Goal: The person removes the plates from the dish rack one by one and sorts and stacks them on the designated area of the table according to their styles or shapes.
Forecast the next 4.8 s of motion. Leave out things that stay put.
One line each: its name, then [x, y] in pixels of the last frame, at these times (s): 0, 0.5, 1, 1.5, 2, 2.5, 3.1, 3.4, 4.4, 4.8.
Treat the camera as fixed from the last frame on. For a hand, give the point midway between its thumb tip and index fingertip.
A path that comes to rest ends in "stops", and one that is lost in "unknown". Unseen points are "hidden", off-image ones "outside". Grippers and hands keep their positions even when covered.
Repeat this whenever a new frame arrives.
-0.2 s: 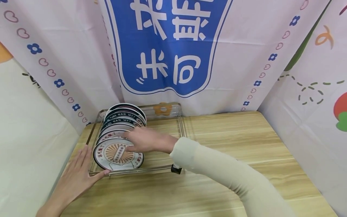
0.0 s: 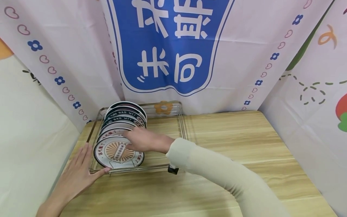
white plate with orange sunburst: [119, 152] [120, 151] [122, 139] [149, 113] [185, 95] [211, 100] [215, 118] [213, 122] [205, 127] [203, 128]
right hand: [120, 142] [123, 139] [132, 132] [162, 109] [197, 94] [220, 101] [223, 119] [220, 123] [214, 130] [214, 130]

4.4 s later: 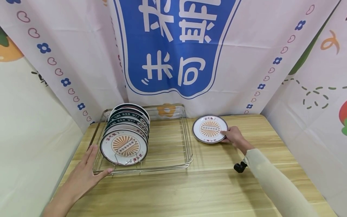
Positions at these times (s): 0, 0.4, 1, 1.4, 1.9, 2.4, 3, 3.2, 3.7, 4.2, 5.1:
right hand: [217, 133] [216, 133] [216, 134] [219, 129] [208, 121] [178, 116] [145, 120] [135, 125] [124, 132] [123, 135] [125, 136]

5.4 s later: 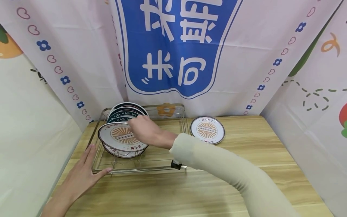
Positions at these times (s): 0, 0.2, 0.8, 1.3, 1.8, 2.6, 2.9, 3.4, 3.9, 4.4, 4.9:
white plate with orange sunburst: [123, 136] [124, 132] [146, 107] [178, 92] [204, 92] [224, 108] [225, 115] [224, 119] [224, 122] [219, 126] [212, 128]
right hand: [125, 130] [127, 125] [150, 101] [184, 88] [210, 91] [228, 106] [229, 112] [228, 117] [230, 121] [225, 127] [220, 132]

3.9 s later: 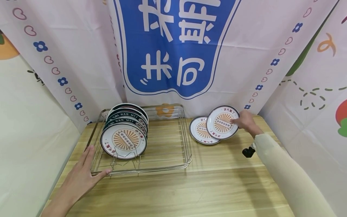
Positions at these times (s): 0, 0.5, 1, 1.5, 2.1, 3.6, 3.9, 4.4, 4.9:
white plate with orange sunburst: [223, 122] [218, 126] [212, 128] [207, 130] stops
right hand: [228, 121] [224, 127] [219, 132] [215, 134] [213, 135] [200, 122] [184, 119] [152, 124] [133, 132]

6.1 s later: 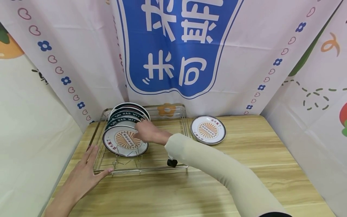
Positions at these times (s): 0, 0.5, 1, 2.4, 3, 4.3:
white plate with orange sunburst: [126, 140] [126, 141] [124, 135] [145, 123] [166, 110] [216, 113]
right hand: [132, 136] [132, 137] [131, 133] [150, 121] [171, 109] [221, 114]

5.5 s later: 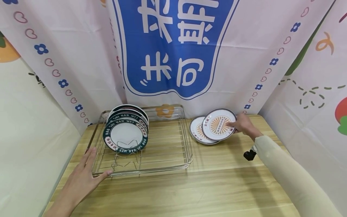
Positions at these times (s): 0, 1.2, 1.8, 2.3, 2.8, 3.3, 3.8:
white plate with orange sunburst: [219, 125] [209, 129] stops
right hand: [225, 123] [217, 134] [213, 136] [214, 136] [215, 135] [215, 130] [198, 121]

